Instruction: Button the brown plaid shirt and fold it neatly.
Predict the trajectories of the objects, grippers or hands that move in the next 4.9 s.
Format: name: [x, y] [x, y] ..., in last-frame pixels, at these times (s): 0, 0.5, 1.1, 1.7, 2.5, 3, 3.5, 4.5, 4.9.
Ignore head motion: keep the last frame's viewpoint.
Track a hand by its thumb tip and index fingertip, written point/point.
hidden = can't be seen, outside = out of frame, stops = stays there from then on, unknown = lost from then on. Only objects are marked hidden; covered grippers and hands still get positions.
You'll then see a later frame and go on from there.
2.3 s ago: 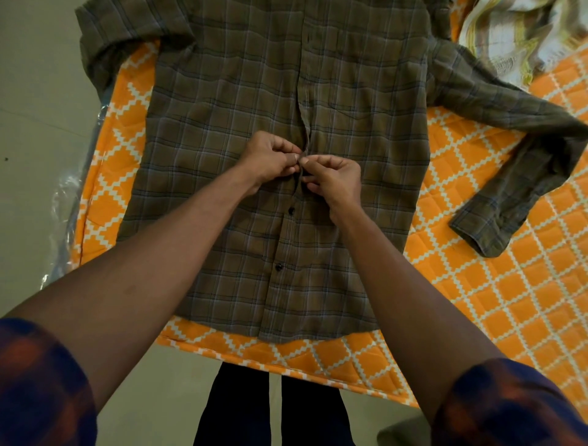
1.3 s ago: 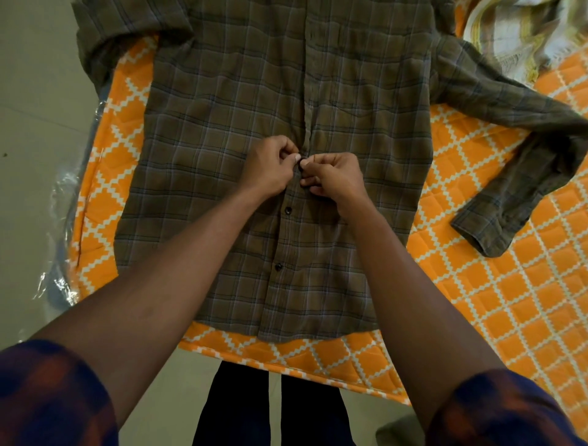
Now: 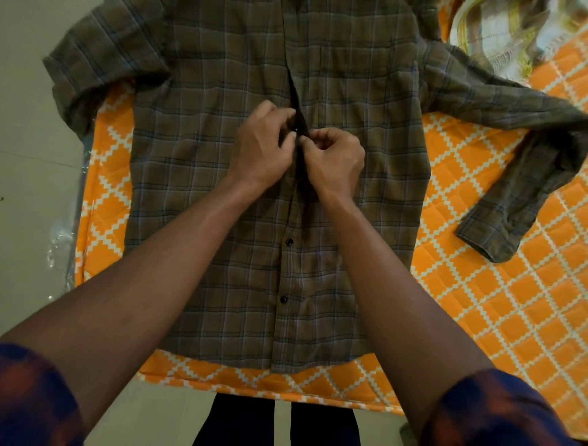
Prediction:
left hand: [291, 132]/[289, 112] [295, 122]/[296, 121] [293, 122]/[297, 121] [292, 118]/[297, 116] [289, 121]/[295, 120] [293, 120]/[295, 120] [289, 118]/[293, 118] [283, 122]/[283, 125] [281, 126]/[282, 129]
right hand: [303, 136]/[305, 139] [306, 124]/[304, 138] [301, 127]/[297, 130] [297, 120]/[294, 140] [303, 129]/[302, 129] [295, 129]/[298, 126] [299, 129]/[295, 131] [298, 132]/[293, 143] [298, 131]/[299, 140]

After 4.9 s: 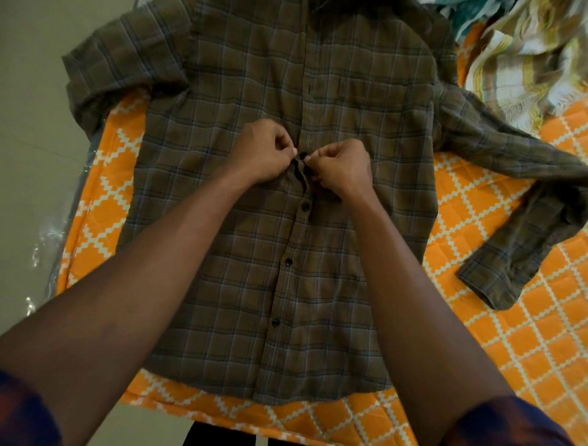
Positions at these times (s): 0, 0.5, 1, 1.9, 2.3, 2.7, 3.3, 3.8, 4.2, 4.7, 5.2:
left hand: [293, 147]/[294, 151] [297, 99]/[302, 88] [315, 91]/[311, 75] [321, 90]/[319, 96] [317, 89]/[318, 94] [316, 88]/[318, 93] [315, 90]/[319, 92] [314, 85]/[318, 91] [317, 90]/[314, 91] [318, 56]/[315, 34] [316, 71]/[322, 35]
right hand: [309, 155]/[309, 164] [318, 98]/[314, 93] [330, 94]/[329, 97] [326, 97]/[327, 94] [324, 99]/[322, 98] [324, 100]/[328, 99] [325, 98]/[324, 99] [322, 100]/[320, 108] [326, 98]/[324, 103] [331, 41]/[324, 45] [351, 70]/[350, 62]

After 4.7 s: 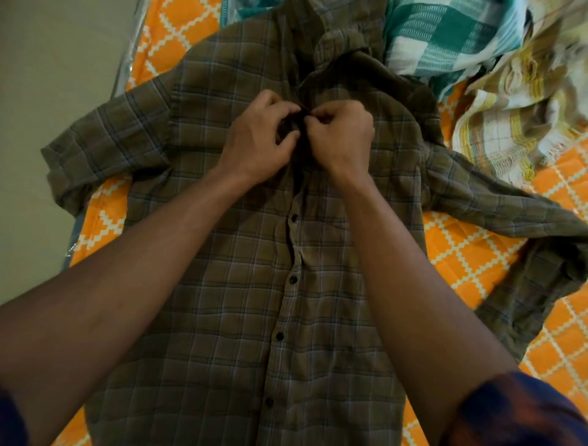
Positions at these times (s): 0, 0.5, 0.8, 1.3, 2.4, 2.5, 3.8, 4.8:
left hand: [299, 131]/[295, 107] [299, 141]/[302, 107] [306, 99]/[302, 81] [307, 98]/[302, 101] [301, 103]/[305, 104] [302, 102]/[305, 103] [302, 103]/[304, 106] [319, 66]/[310, 56]
right hand: [311, 115]/[305, 119] [335, 138]/[333, 129] [320, 103]/[319, 106] [338, 108]/[335, 102] [313, 111]/[310, 115] [312, 115]/[309, 116] [312, 120]/[310, 123] [352, 96]/[363, 73]

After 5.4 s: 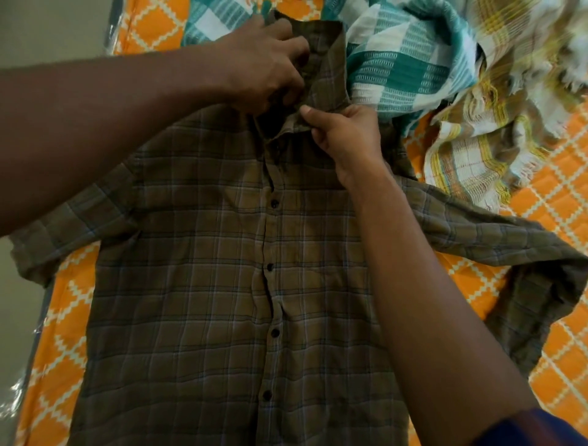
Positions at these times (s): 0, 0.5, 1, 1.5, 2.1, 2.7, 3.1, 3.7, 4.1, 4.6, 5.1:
left hand: [262, 110]/[286, 93] [267, 103]/[271, 100] [282, 76]/[282, 84] [281, 94]/[278, 104] [281, 112]/[278, 110] [283, 115]/[283, 108] [273, 131]/[280, 124] [269, 136]/[277, 128] [290, 121]/[279, 142] [276, 115]/[275, 138] [271, 114]/[274, 134]
right hand: [304, 116]/[311, 116] [301, 134]/[305, 127] [286, 100]/[295, 98] [285, 118]/[289, 110] [286, 128]/[289, 119] [284, 129]/[290, 124] [281, 132]/[283, 132] [283, 131]/[289, 129] [284, 128]/[292, 132] [289, 139]/[295, 119] [282, 131]/[284, 132]

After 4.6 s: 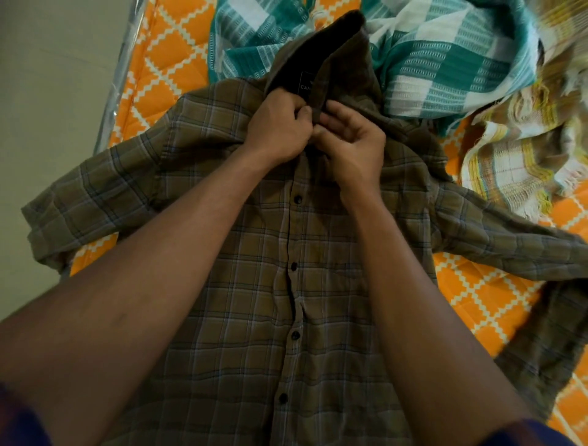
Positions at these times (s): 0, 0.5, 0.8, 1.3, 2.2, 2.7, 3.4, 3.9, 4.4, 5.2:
brown plaid shirt: [280, 311] [279, 311] [279, 311] [280, 279] [319, 301] [298, 285] [281, 286] [318, 299] [281, 328] [259, 301]
left hand: [309, 107]/[306, 132] [304, 105]/[304, 127] [309, 94]/[304, 107] outside [398, 184]/[407, 111] [475, 245]/[482, 205] [423, 265]/[453, 204] [496, 224]/[458, 164] [95, 204]/[163, 195] [21, 261]/[37, 270]
right hand: [321, 132]/[328, 112] [314, 124]/[316, 125] [322, 111]/[328, 125] [427, 100]/[440, 105] outside outside outside outside [260, 316]/[235, 278] [27, 218]/[25, 212]

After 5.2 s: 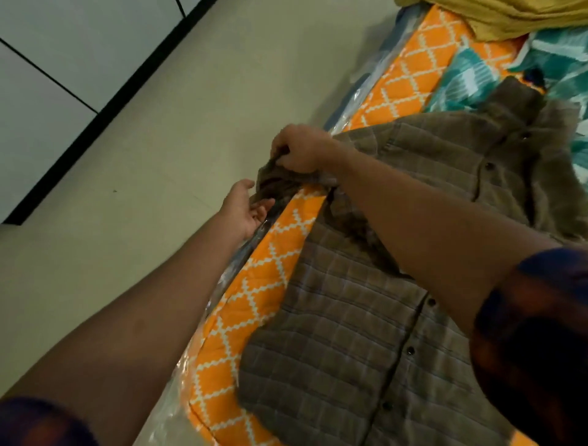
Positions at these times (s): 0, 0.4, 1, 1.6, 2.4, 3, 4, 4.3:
brown plaid shirt: [427, 276] [432, 277] [434, 298] [426, 294] [431, 305] [370, 267] [372, 254] [375, 272]
left hand: [256, 187]/[264, 197] [262, 130]/[274, 130] [455, 258]/[465, 246] [534, 389]/[508, 332] [456, 386]/[469, 367] [274, 342]/[277, 333] [250, 381]/[254, 358] [223, 358]/[223, 355]
right hand: [283, 161]/[274, 156] [310, 158]/[296, 160] [562, 238]/[571, 224] [564, 291]/[553, 292] outside [347, 167]/[354, 149] outside/[347, 412] outside/[355, 438]

